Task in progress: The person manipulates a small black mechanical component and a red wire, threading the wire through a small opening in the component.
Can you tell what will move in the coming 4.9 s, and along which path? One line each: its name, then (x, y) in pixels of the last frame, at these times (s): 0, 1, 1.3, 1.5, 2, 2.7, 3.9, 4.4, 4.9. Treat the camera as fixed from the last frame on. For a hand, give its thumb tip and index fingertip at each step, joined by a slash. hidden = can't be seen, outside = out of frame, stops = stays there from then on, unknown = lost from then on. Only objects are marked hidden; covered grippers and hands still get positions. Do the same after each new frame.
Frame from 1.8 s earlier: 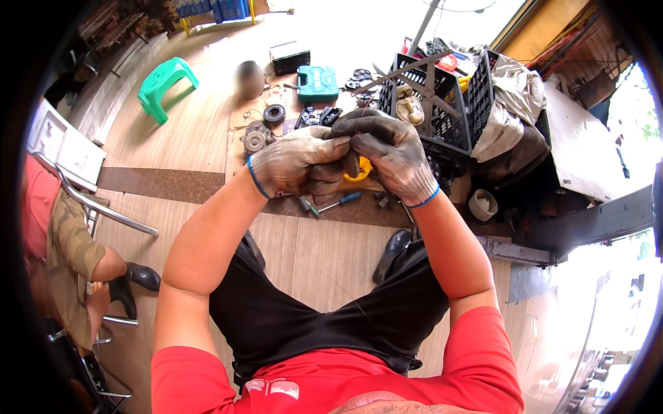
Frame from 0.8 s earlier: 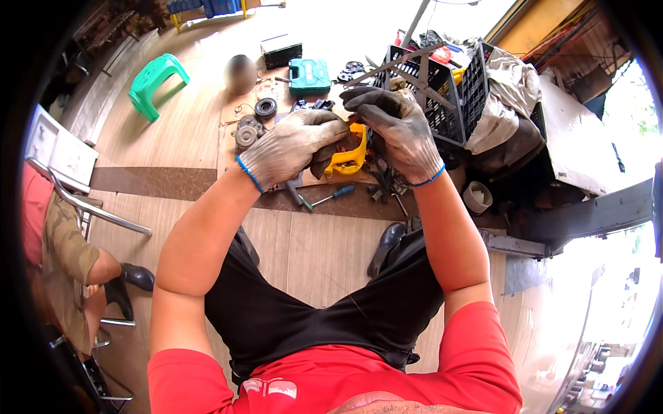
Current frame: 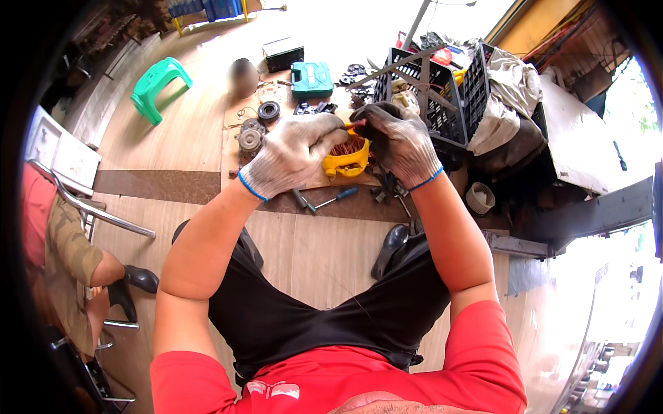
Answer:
small bundle of reddish copper wire: (353, 124) (342, 106) (354, 138) (346, 141) (338, 134) (348, 132) (346, 145) (356, 150) (357, 151)
left hand: (342, 136)/(342, 132) (336, 113)/(340, 131) (349, 138)/(344, 157) (344, 149)/(337, 158) (332, 125)/(327, 151) (332, 140)/(332, 131) (340, 148)/(336, 150) (333, 149)/(344, 134) (342, 157)/(343, 156)
right hand: (366, 111)/(357, 109) (384, 123)/(379, 92) (359, 147)/(353, 123) (353, 153)/(354, 138) (352, 141)/(363, 136) (356, 134)/(357, 132) (355, 149)/(356, 137) (352, 133)/(352, 143) (353, 131)/(350, 132)

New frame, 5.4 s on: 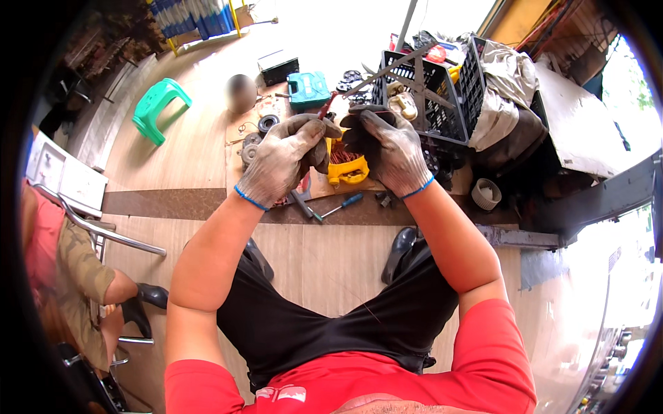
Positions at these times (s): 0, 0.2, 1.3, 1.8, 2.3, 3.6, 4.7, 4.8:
small bundle of reddish copper wire: (326, 108) (316, 97) (308, 102) (341, 121) (351, 128) (335, 113) (323, 116) (325, 125)
left hand: (319, 122)/(337, 134) (307, 110)/(327, 119) (305, 113)/(312, 126) (326, 134)/(326, 122) (336, 155)/(337, 133) (300, 110)/(306, 117) (287, 110)/(291, 117) (289, 112)/(295, 121)
right hand: (363, 116)/(354, 115) (354, 122)/(353, 117) (396, 113)/(394, 93) (351, 136)/(355, 118) (345, 139)/(346, 131) (325, 141)/(325, 136) (312, 146)/(310, 139) (313, 144)/(310, 138)

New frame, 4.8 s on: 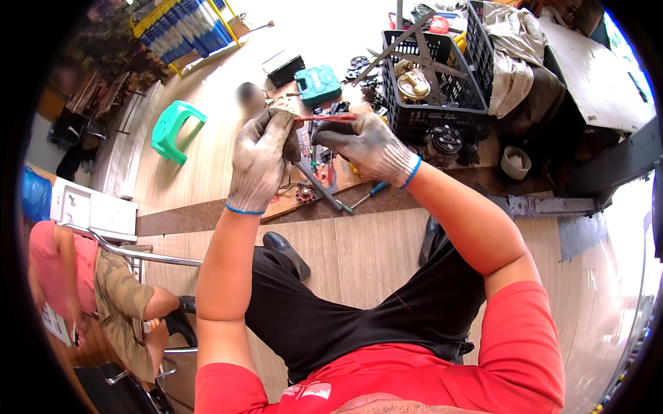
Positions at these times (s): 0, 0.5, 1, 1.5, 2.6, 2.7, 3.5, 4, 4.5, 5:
small bundle of reddish copper wire: (325, 118) (322, 134) (321, 118) (323, 147) (322, 127) (324, 127) (333, 137) (328, 115) (332, 107) (324, 110)
left hand: (285, 112)/(294, 119) (305, 135)/(298, 135) (286, 114)/(294, 127) (296, 135)/(292, 140) (297, 126)/(296, 120) (302, 128)/(300, 122) (327, 133)/(325, 114) (301, 127)/(298, 119) (308, 119)/(305, 110) (298, 122)/(296, 114)
right hand: (317, 139)/(315, 133) (335, 131)/(340, 123) (313, 144)/(311, 135) (330, 136)/(329, 126) (349, 117)/(347, 99) (339, 129)/(336, 107) (337, 150)/(345, 136) (359, 109)/(368, 79) (344, 159)/(331, 154) (341, 159)/(330, 160)

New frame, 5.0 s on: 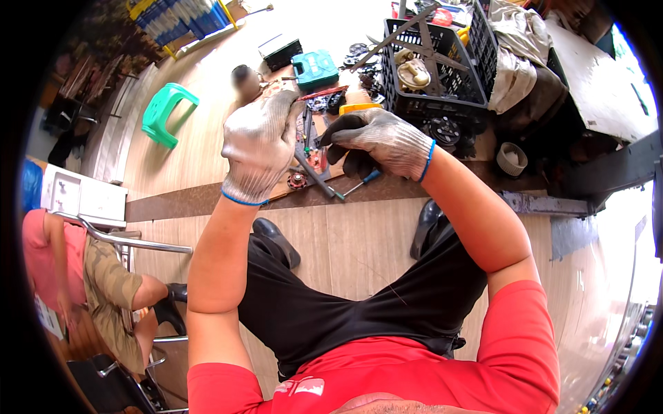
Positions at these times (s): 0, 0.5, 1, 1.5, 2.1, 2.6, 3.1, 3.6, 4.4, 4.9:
small bundle of reddish copper wire: (323, 93) (336, 111) (327, 126) (319, 101) (330, 144) (315, 111) (319, 116) (325, 142) (316, 109) (317, 131)
left hand: (295, 104)/(293, 96) (299, 117)/(302, 119) (306, 129)/(301, 122) (290, 111)/(286, 108) (302, 143)/(298, 132) (294, 120)/(287, 122) (284, 119)/(291, 125) (300, 142)/(299, 130) (284, 113)/(292, 124) (285, 131)/(284, 133)
right hand: (338, 145)/(327, 145) (330, 120)/(327, 120) (333, 108)/(343, 103) (316, 144)/(316, 141) (332, 127)/(333, 117) (320, 128)/(331, 130) (308, 138)/(304, 138) (333, 131)/(336, 118) (310, 132)/(304, 139) (330, 122)/(331, 116)

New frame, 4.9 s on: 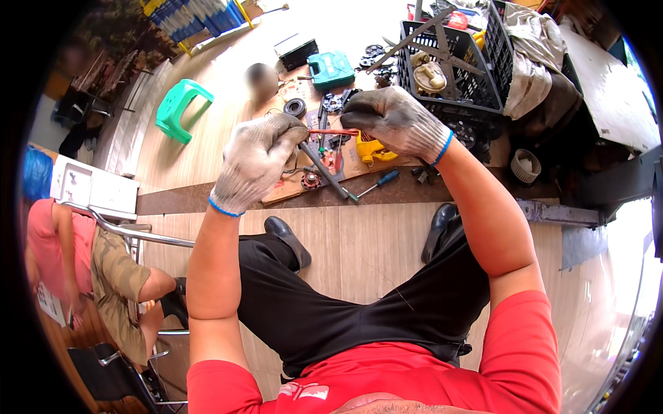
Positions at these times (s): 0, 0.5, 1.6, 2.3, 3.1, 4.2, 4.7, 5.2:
small bundle of reddish copper wire: (333, 131) (324, 114) (340, 133) (352, 139) (344, 131) (350, 137) (352, 129) (351, 139)
left hand: (300, 131)/(299, 133) (305, 122)/(293, 126) (323, 135)/(321, 128) (332, 139)/(331, 152) (326, 116)/(336, 141) (337, 140)/(328, 128) (332, 130)/(327, 134) (333, 140)/(328, 140)
right hand: (346, 123)/(347, 117) (341, 137)/(351, 129) (344, 145)/(355, 133) (361, 148)/(359, 131) (356, 143)/(369, 135) (362, 147)/(367, 139) (367, 124)/(370, 113) (363, 144)/(368, 130)

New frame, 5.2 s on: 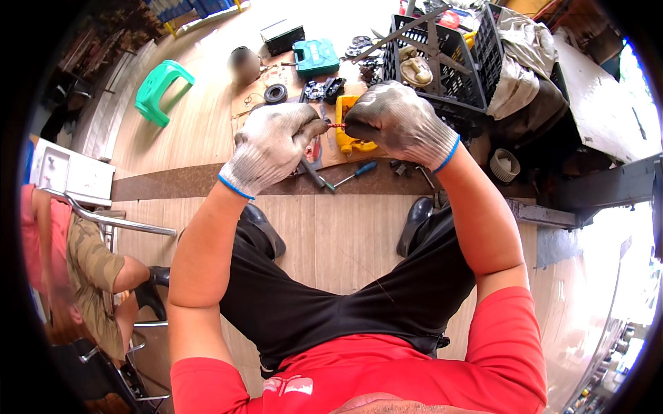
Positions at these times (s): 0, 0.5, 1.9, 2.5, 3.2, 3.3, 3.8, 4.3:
small bundle of reddish copper wire: (337, 125) (337, 122) (340, 130) (327, 113) (330, 123) stops
left hand: (319, 125)/(314, 125) (313, 121)/(307, 123) (320, 123)/(319, 123) (308, 108)/(300, 113) (317, 110)/(312, 120) (322, 113)/(313, 109) (323, 110)/(310, 127) (318, 121)/(312, 107)
right hand: (349, 131)/(354, 118) (353, 131)/(350, 108) (350, 146)/(350, 137) (354, 117)/(349, 103) (345, 133)/(351, 124) (345, 134)/(351, 131) (343, 135)/(356, 121) (345, 139)/(346, 139)

